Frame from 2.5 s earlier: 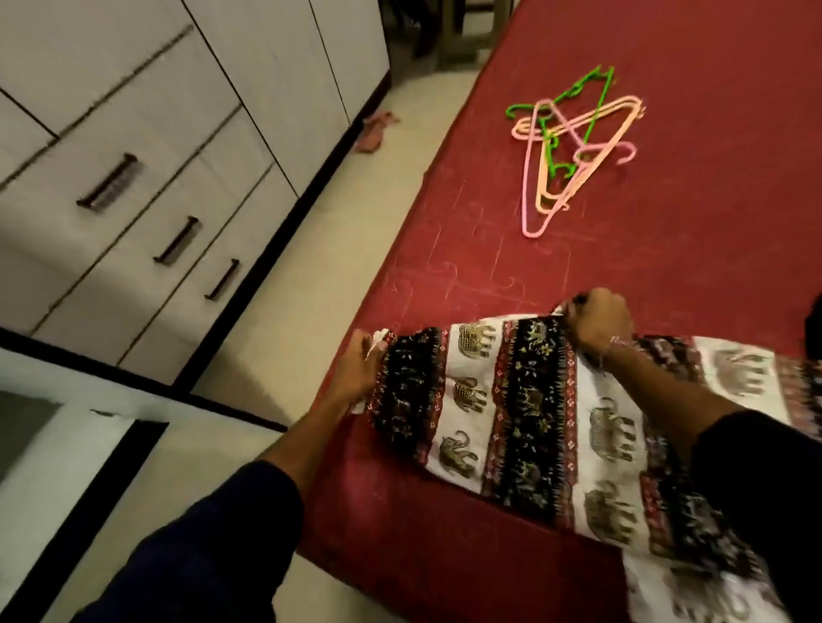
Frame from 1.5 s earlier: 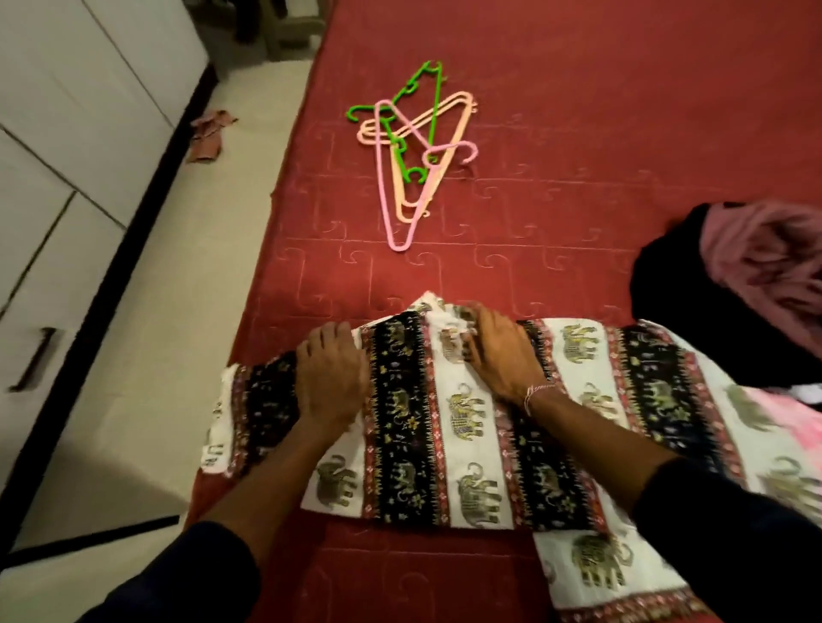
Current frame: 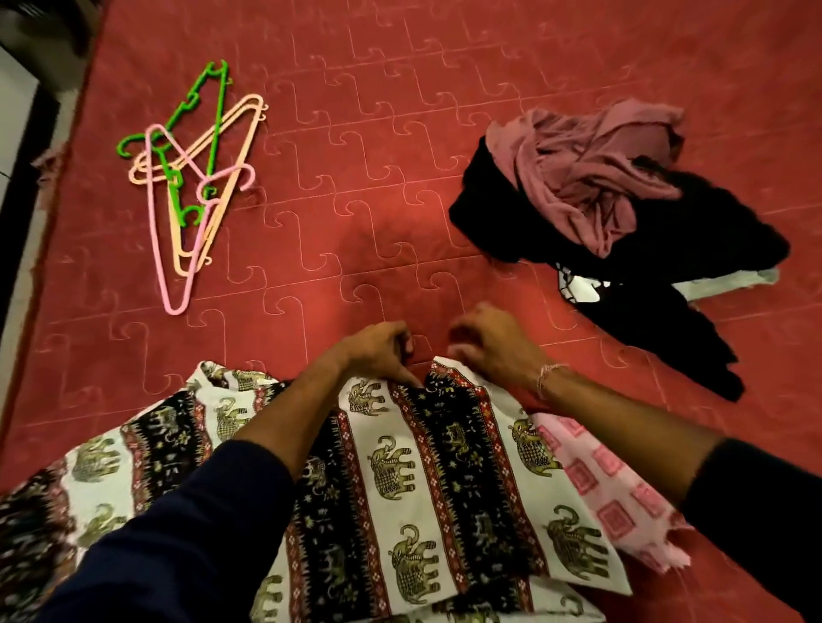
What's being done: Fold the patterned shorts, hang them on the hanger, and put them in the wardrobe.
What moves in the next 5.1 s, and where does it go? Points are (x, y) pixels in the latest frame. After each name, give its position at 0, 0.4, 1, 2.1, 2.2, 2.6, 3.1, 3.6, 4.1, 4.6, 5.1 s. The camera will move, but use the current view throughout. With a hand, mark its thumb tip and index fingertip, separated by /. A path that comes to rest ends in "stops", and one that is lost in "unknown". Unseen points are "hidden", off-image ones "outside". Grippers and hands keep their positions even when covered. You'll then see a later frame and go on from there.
elephant-patterned shorts: (327, 495) (310, 512) (325, 516) (308, 510) (308, 508) (297, 519) (281, 514) (278, 520) (279, 517) (289, 484) (291, 480)
pink diamond-patterned cloth: (614, 491) (614, 491) (628, 455) (611, 238) stops
left hand: (417, 386)/(409, 353) (407, 431)/(400, 400) (405, 414)/(412, 400) (402, 406)/(400, 404) (403, 401)/(401, 401) (408, 405)/(394, 427) (331, 412)/(337, 375) (295, 422)/(315, 400) (300, 403)/(301, 394) (300, 397)/(303, 377) (292, 406)/(294, 364)
right hand: (452, 350)/(454, 329) (429, 408)/(447, 416) (582, 419)/(601, 393) (419, 406)/(441, 415) (448, 408)/(462, 405) (420, 464)/(421, 451) (365, 449)/(373, 446) (355, 473)/(359, 460) (335, 439)/(337, 438) (470, 372)/(503, 368) (534, 357)/(547, 338)

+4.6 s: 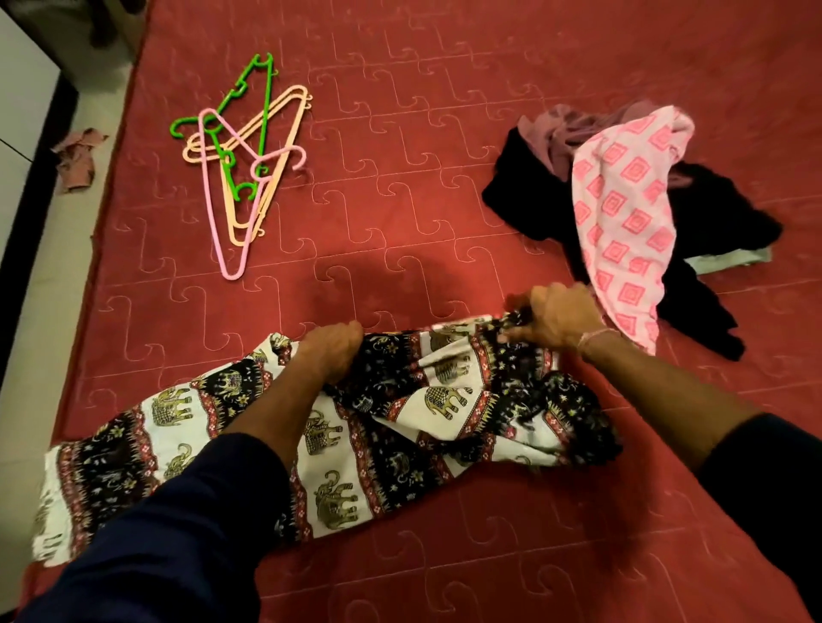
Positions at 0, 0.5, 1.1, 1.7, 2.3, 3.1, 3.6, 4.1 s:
elephant-patterned shorts: (344, 430) (349, 425) (362, 416) (408, 402) (378, 388) (403, 367) (406, 370) (408, 349)
left hand: (349, 357)/(351, 339) (342, 364)/(345, 325) (354, 311)/(348, 286) (454, 283)/(452, 286) (547, 337)/(548, 311) (594, 343)/(577, 288) (599, 318)/(583, 291) (611, 309)/(608, 275)
right hand: (508, 332)/(538, 328) (566, 318)/(576, 302) (578, 330)/(591, 314) (593, 290)/(605, 288) (594, 309)/(603, 318) (640, 346)/(625, 352) (644, 375)/(652, 383) (664, 385)/(691, 395)

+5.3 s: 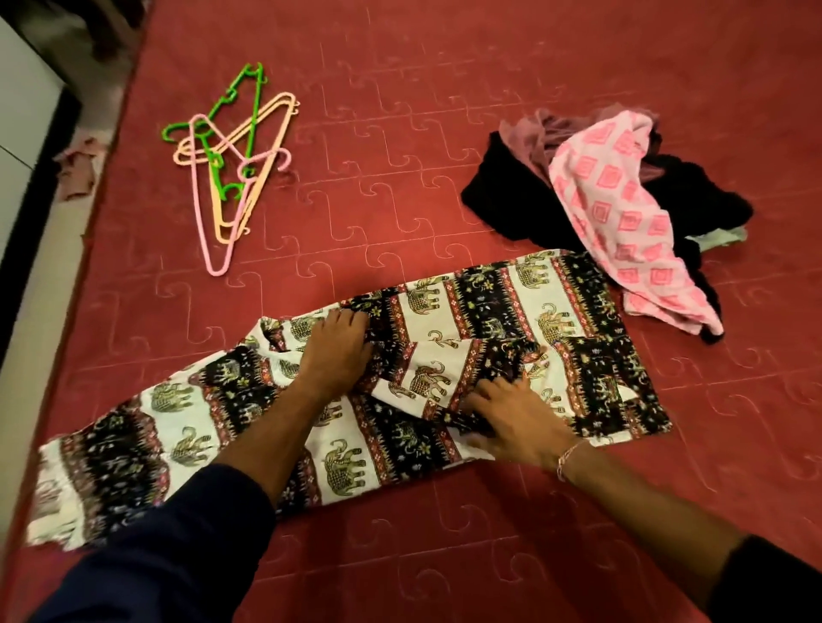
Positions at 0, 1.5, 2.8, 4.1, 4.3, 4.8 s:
elephant-patterned shorts: (360, 405) (395, 392) (426, 328) (532, 450) (546, 455) (558, 449)
left hand: (371, 343)/(364, 326) (406, 280)/(397, 273) (579, 284)/(569, 267) (694, 340)/(681, 331) (707, 355)/(697, 345) (694, 353)/(687, 324)
right hand: (460, 433)/(469, 406) (578, 262)/(587, 239) (614, 381)/(597, 385) (801, 563)/(784, 546) (774, 560)/(781, 564) (742, 476)/(771, 456)

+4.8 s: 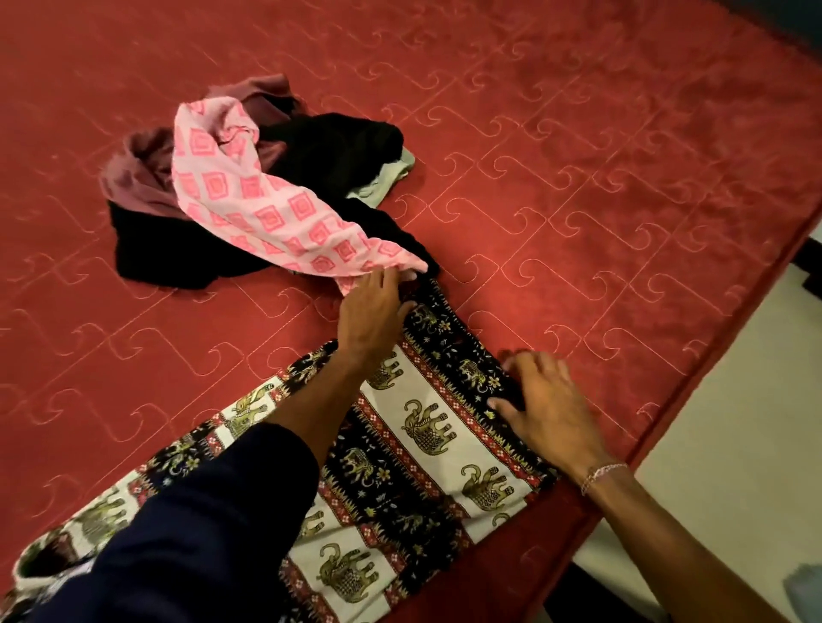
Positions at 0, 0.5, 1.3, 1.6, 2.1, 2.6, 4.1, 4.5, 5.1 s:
elephant-patterned shorts: (327, 495) (227, 579) (185, 615) outside (171, 621) outside (216, 582) (227, 578) (226, 580)
left hand: (414, 303)/(395, 279) (246, 451)/(238, 436) (37, 552)/(17, 535) (73, 587)/(56, 571) outside outside (295, 479)/(272, 450) (266, 441)/(231, 400) outside/(28, 595)
right hand: (488, 401)/(506, 362) (261, 476)/(252, 459) (92, 597)/(88, 520) outside/(88, 553) outside outside (409, 403)/(416, 402) (329, 368)/(332, 326) (66, 545)/(91, 513)

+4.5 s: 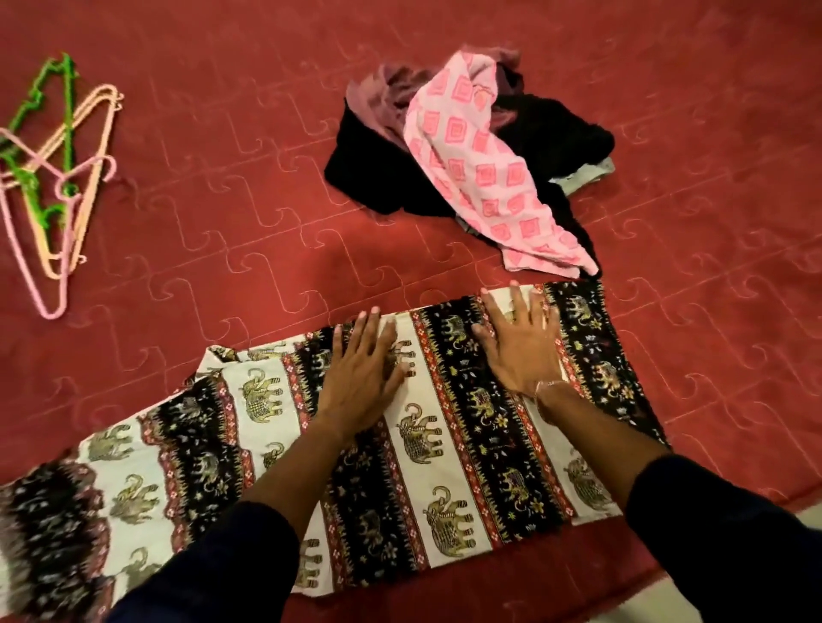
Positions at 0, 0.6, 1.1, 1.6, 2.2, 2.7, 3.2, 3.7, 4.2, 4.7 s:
elephant-patterned shorts: (340, 456) (339, 457) (299, 470) (276, 467) (235, 484) (192, 507) (211, 495) (267, 472) (284, 491) (389, 489)
left hand: (406, 362)/(389, 316) (208, 425)/(196, 396) (128, 475)/(99, 428) outside outside outside outside outside outside (299, 473)/(300, 453)
right hand: (478, 324)/(489, 289) (237, 371)/(254, 356) (211, 336)/(233, 324) (131, 478)/(157, 413) outside/(8, 554) outside outside (148, 478)/(180, 417) (190, 437)/(207, 372) (272, 445)/(256, 453)

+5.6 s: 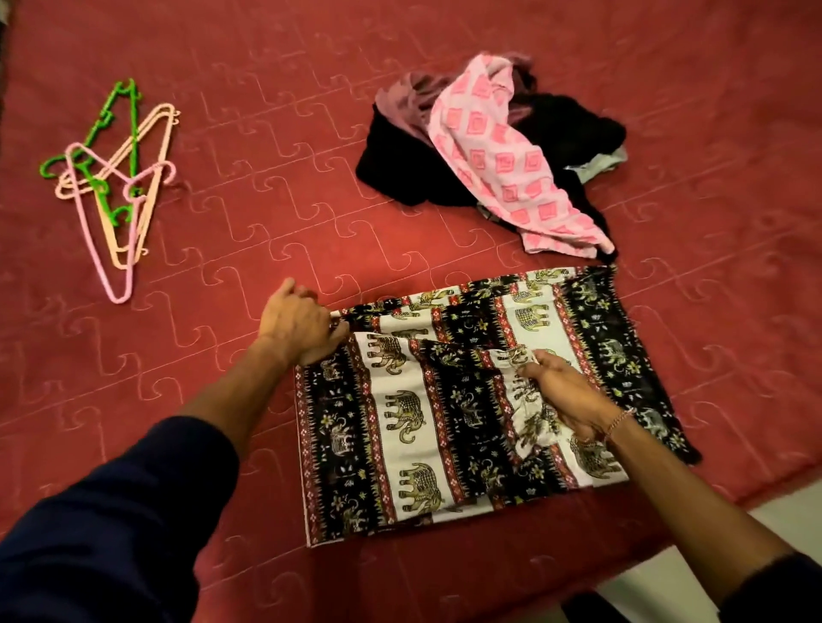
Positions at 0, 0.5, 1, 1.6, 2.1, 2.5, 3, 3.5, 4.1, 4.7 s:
elephant-patterned shorts: (482, 398) (485, 398) (497, 398) (499, 399) (499, 391) (502, 390) (472, 393) (295, 407) (208, 420) (208, 420)
left hand: (353, 321)/(308, 341) (346, 315)/(303, 338) (378, 317)/(344, 323) (376, 329)/(372, 314) (355, 301)/(356, 307) (358, 322)/(351, 333) (342, 404)/(342, 397) (167, 427)/(172, 421) (80, 389)/(68, 395) (85, 373)/(80, 391)
right hand: (525, 365)/(534, 345) (557, 354)/(549, 347) (647, 345)/(640, 365) (519, 311)/(522, 292) (461, 290)/(467, 288) (392, 299)/(404, 288) (330, 318)/(333, 314) (154, 343)/(153, 330) (52, 342)/(72, 323) (110, 304)/(118, 297)

